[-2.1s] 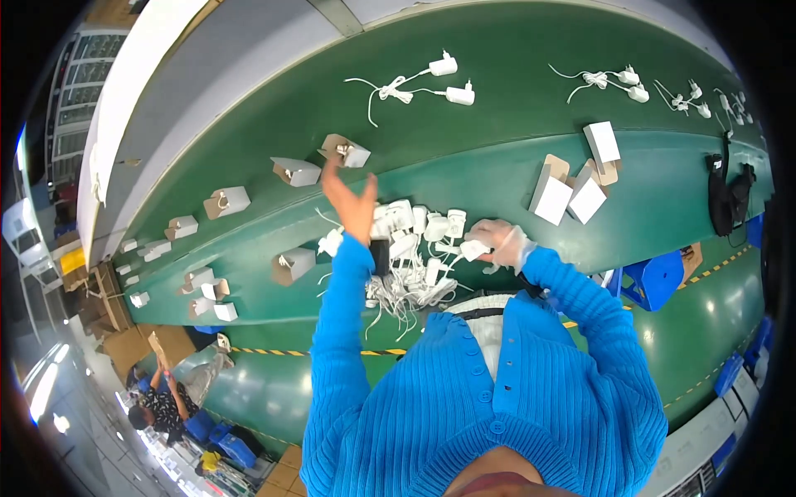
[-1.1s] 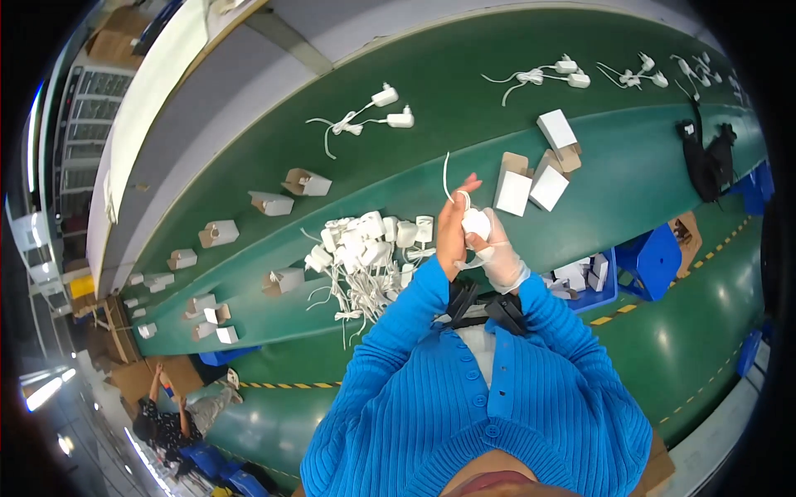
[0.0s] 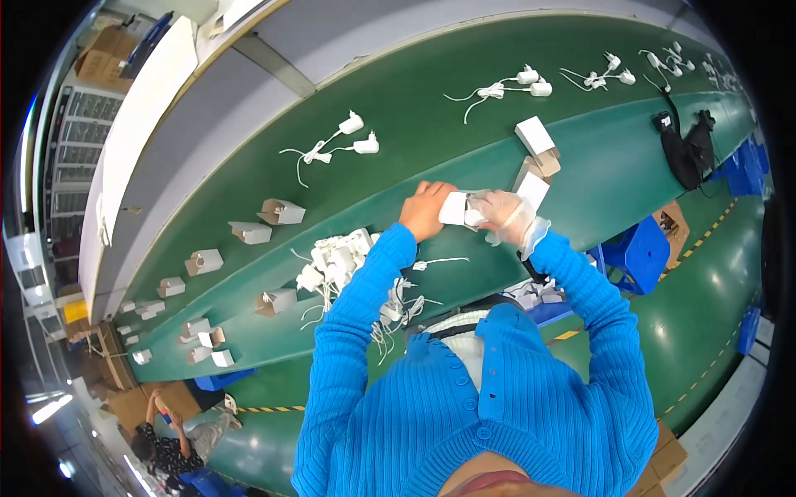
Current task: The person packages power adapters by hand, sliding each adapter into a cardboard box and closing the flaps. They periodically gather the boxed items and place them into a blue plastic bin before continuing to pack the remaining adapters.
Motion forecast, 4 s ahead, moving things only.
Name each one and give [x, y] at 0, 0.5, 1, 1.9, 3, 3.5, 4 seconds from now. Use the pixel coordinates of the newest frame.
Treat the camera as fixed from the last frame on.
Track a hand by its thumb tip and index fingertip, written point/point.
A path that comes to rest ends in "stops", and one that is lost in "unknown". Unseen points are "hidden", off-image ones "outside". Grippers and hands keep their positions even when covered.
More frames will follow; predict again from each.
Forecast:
small white cardboard box: [455, 209] [442, 207] [434, 134] [407, 110] stops
small white cardboard box: [532, 188] [532, 188] [532, 188] [532, 188] [532, 188] [537, 174] [514, 164]
white power adapter with cord: [478, 214] [459, 207] [440, 167] [408, 107] hidden hidden hidden
white power adapter with cord: [366, 145] [366, 145] [366, 145] [442, 179] [576, 201] [591, 208] [529, 158]
left hand: [446, 215]/[452, 191] [440, 225]/[434, 188] [442, 150]/[424, 121] [411, 170]/[439, 185] [557, 169]/[543, 164] [527, 183]/[534, 158] [506, 183]/[508, 149]
right hand: [487, 227]/[477, 203] [468, 213]/[453, 196] [442, 137]/[427, 127] [452, 183]/[442, 166] [571, 206]/[570, 187] [596, 215]/[593, 193] [542, 180]/[532, 162]

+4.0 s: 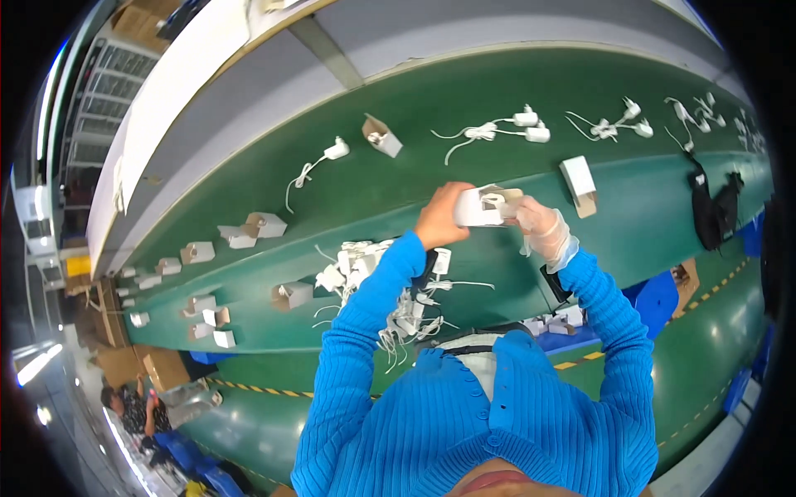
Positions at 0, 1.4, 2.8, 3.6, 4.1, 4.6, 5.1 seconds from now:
small white cardboard box: [480, 207] [399, 192] stops
white power adapter with cord: [336, 150] [370, 245] hidden hidden hidden hidden hidden
bunch of white cardboard boxes: hidden hidden [521, 306] [522, 312] [545, 326] [627, 185] [569, 134]
left hand: [467, 227]/[475, 191] [368, 254]/[354, 248] [531, 292]/[516, 295] [539, 304]/[544, 306] [564, 318]/[565, 313] [669, 240]/[669, 228] [598, 303]/[597, 286]
right hand: [504, 230]/[495, 209] [595, 293]/[600, 285] [571, 287]/[562, 290] [556, 304]/[553, 298] [572, 337]/[571, 331] [692, 220]/[678, 215] [636, 301]/[634, 297]

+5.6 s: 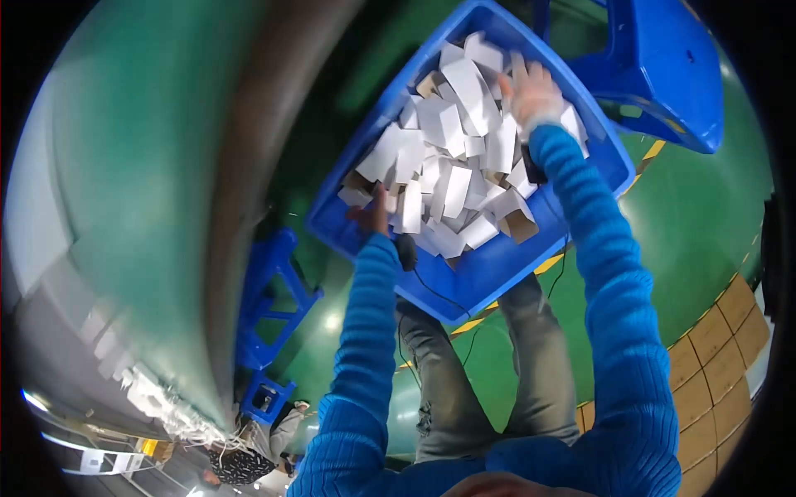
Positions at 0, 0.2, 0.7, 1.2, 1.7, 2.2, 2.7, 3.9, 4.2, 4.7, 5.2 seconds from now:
bunch of white cardboard boxes: hidden hidden [467, 150] [488, 168] [508, 181] [688, 422] [101, 234] [66, 341] stops
white power adapter with cord: [94, 248] [94, 248] [94, 248] [94, 248] [94, 248] [94, 248] [94, 248] [78, 346] [72, 405] [84, 414] hidden
left hand: [377, 188]/[362, 205] [413, 199]/[396, 183] [451, 187]/[412, 171] [483, 169]/[452, 159] [526, 199]/[485, 143] outside/[720, 375] [95, 311]/[72, 261] [117, 402]/[110, 383] [96, 374]/[88, 387] [65, 412]/[55, 383] [53, 234]/[26, 217]
right hand: [502, 81]/[523, 61] [508, 60]/[519, 43] [467, 90]/[479, 75] [492, 130]/[496, 119] [519, 158]/[515, 138] [703, 391]/[732, 259] unknown

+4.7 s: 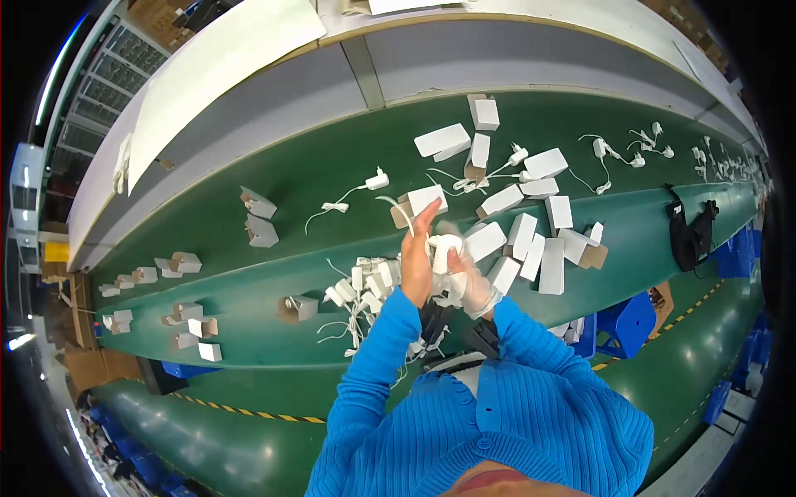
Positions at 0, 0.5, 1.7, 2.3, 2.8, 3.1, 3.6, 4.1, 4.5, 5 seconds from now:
small white cardboard box: [422, 204] [422, 204] [422, 204] [422, 204] [422, 204] [422, 204] [422, 204] [412, 209] [386, 195] [454, 212]
white power adapter with cord: [445, 253] [553, 203] [497, 216] [353, 199] hidden hidden hidden hidden hidden hidden
white power adapter with cord: [377, 181] [377, 181] [377, 181] [377, 181] [384, 163] [461, 183] [481, 248] [538, 196] [602, 203] [518, 204]
small white cardboard box: [478, 155] [478, 155] [473, 214] [349, 194] [371, 193] stops
left hand: [421, 218]/[437, 202] [459, 158]/[480, 134] [476, 236]/[474, 197] [372, 205]/[355, 185] [362, 222]/[337, 203] [391, 197]/[407, 186] [446, 225]/[455, 212] [418, 188]/[408, 200] [416, 193]/[385, 192] [470, 222]/[469, 186]
right hand: [442, 255]/[453, 226] [548, 203]/[544, 193] [511, 220]/[498, 207] [418, 166]/[407, 149] [390, 175]/[381, 162] [471, 192]/[452, 176] [491, 255]/[481, 224] [537, 205]/[527, 190] [601, 211]/[591, 197] [526, 209]/[512, 183]

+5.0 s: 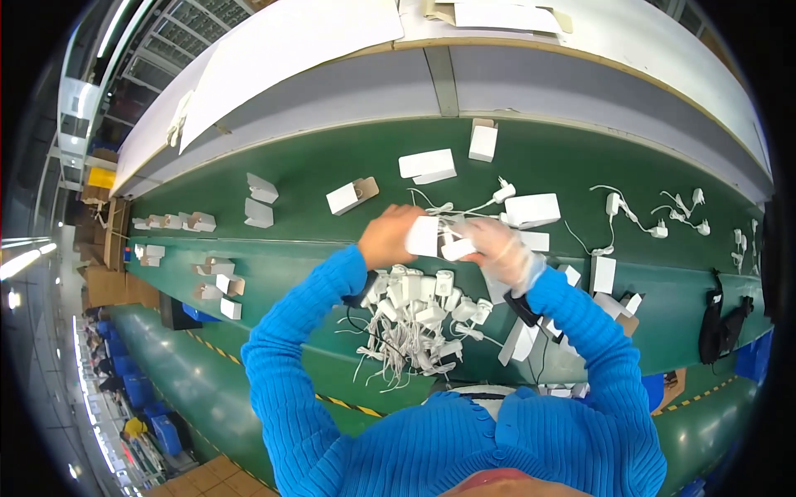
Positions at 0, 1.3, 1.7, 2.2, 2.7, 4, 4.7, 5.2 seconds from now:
small white cardboard box: [424, 236] [409, 209] stops
white power adapter with cord: [458, 247] [419, 192] hidden hidden hidden hidden hidden hidden
small white cardboard box: [427, 165] [427, 165] [427, 165] [427, 165] [442, 155] [541, 242] [569, 282] [584, 296]
white power adapter with cord: [504, 193] [503, 196] [550, 238] [502, 250] [624, 246] [592, 245] [638, 296] [594, 295]
left hand: [413, 251]/[420, 217] [462, 232]/[460, 227] [474, 199]/[501, 216] [477, 207]/[501, 209] [447, 156]/[422, 171] [537, 266]/[530, 217] [571, 300]/[562, 250] [583, 315]/[585, 266]
right hand: [463, 255]/[453, 224] [513, 201]/[503, 186] [550, 251]/[547, 220] [507, 248]/[504, 224] [620, 253]/[622, 238] [599, 252]/[589, 216] [634, 304]/[651, 272] [605, 304]/[593, 288]

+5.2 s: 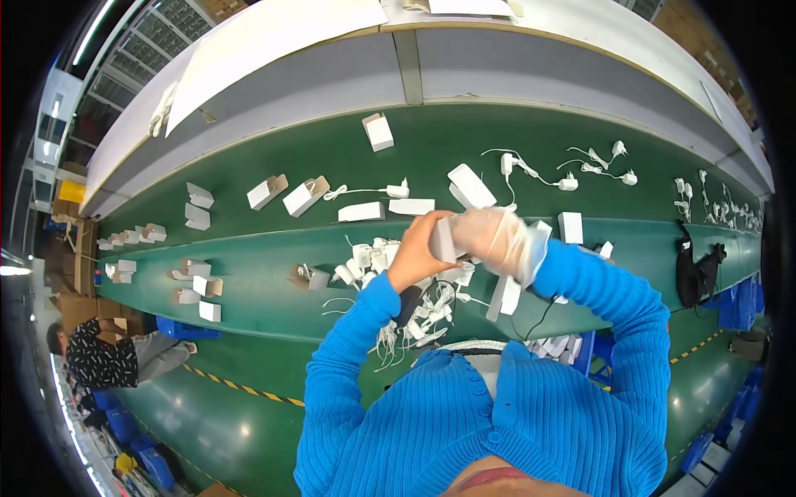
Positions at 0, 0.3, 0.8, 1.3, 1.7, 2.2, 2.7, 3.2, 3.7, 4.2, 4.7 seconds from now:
small white cardboard box: [444, 240] [441, 231] [348, 163] [354, 163] stops
small white cardboard box: [378, 132] [378, 132] [378, 132] [378, 132] [378, 132] [378, 132] [378, 132] [378, 132] [369, 130] [417, 131] [528, 218]
white power adapter with cord: [458, 239] [428, 215] [386, 184] [355, 162] hidden hidden hidden hidden hidden hidden hidden
white power adapter with cord: [397, 190] [397, 190] [394, 193] [421, 176] [508, 199] [478, 209] [447, 191] [578, 189] [664, 151] [572, 191] [544, 219]
left hand: [459, 264]/[448, 214] [457, 255]/[440, 207] [362, 167]/[344, 152] [402, 193]/[403, 205] [431, 178]/[447, 176] [449, 195]/[469, 188] [393, 158]/[385, 160] [402, 151]/[368, 138] [365, 146]/[334, 131] [415, 154]/[402, 131] [510, 226]/[532, 197]
right hand: [480, 249]/[459, 234] [469, 233]/[458, 222] [402, 192]/[401, 178] [434, 184]/[427, 169] [516, 209]/[505, 188] [480, 211]/[478, 190] [444, 201]/[441, 189] [586, 223]/[586, 212] [674, 154]/[663, 151] [579, 198]/[560, 199] [547, 231]/[534, 209]

